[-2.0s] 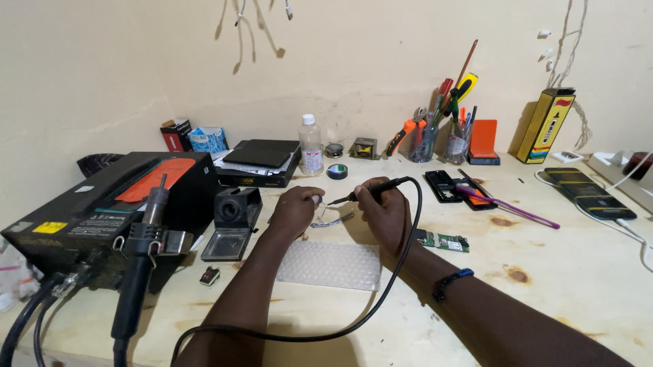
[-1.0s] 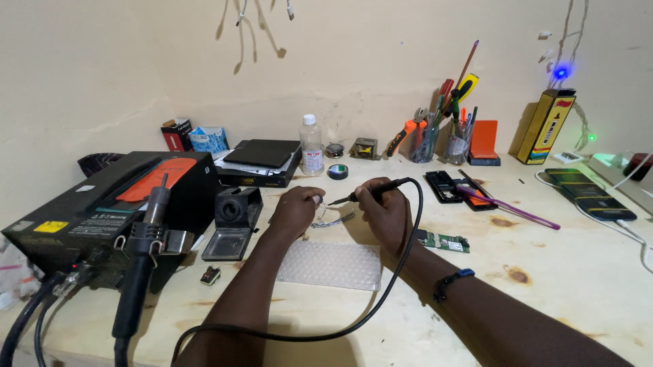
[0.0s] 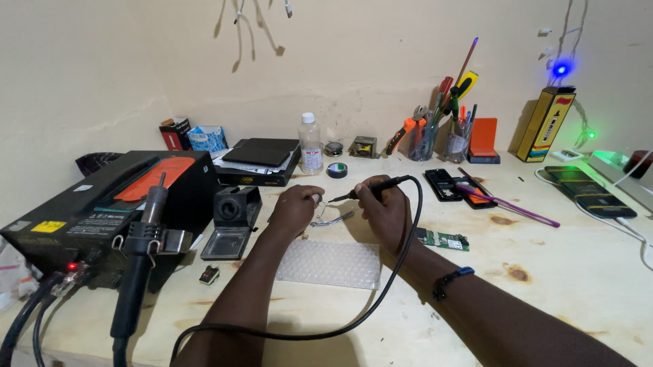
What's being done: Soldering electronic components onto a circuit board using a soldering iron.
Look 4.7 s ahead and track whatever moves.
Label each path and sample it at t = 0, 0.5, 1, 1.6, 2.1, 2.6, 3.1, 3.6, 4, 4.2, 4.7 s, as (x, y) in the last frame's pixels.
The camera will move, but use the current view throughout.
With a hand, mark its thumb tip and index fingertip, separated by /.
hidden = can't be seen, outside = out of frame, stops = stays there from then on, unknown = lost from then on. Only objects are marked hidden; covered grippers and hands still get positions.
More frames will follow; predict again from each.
right hand: (360, 185)/(359, 190) (360, 185)/(359, 191) (360, 184)/(359, 189) (362, 184)/(362, 189) (369, 177)/(367, 183) (375, 175)/(372, 181) stops

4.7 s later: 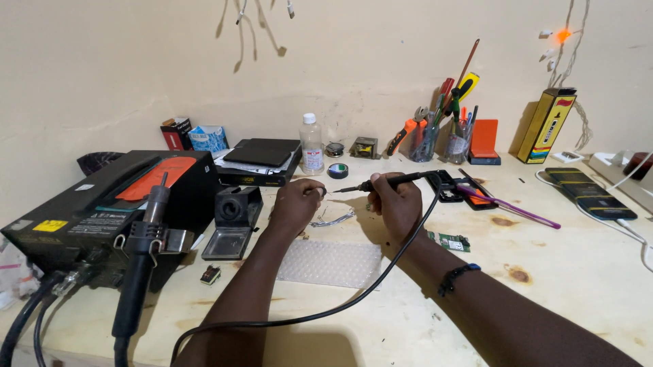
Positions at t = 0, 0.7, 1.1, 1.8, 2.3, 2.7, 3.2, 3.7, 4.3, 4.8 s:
black soldering iron: (384, 182) (384, 183) (384, 183) (384, 182) (384, 181) (382, 180) (376, 183) (376, 185) (334, 182) (353, 163)
small component with thin wires: (323, 192) (324, 192) (324, 192) (324, 192) (324, 192) (323, 193) (317, 192) (306, 181) hidden hidden
left hand: (317, 191)/(322, 186) (317, 191)/(322, 186) (317, 193)/(323, 187) (318, 192)/(322, 187) (317, 191)/(322, 185) (316, 192)/(321, 186) (313, 189)/(319, 184) (304, 182)/(310, 178) (279, 187)/(289, 186) (280, 185)/(287, 193)
right hand: (375, 177)/(373, 182) (376, 177)/(373, 181) (375, 177)/(372, 181) (374, 177)/(372, 181) (373, 176)/(372, 179) (370, 177)/(369, 182) (367, 177)/(366, 185) (366, 179)/(366, 187) (321, 180)/(323, 187) (338, 165)/(338, 174)

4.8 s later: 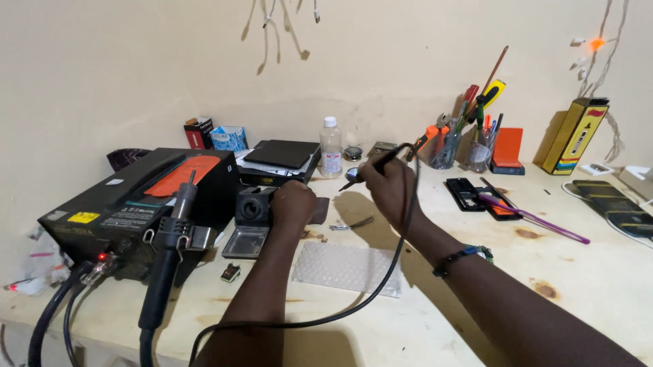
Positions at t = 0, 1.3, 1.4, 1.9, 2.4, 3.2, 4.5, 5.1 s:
black soldering iron: (375, 166) (396, 192) stops
left hand: (299, 185)/(306, 193) (337, 196)/(342, 193) stops
right hand: (360, 167)/(360, 177) (386, 187)/(387, 194) (384, 187)/(387, 194) (382, 188)/(384, 194) stops

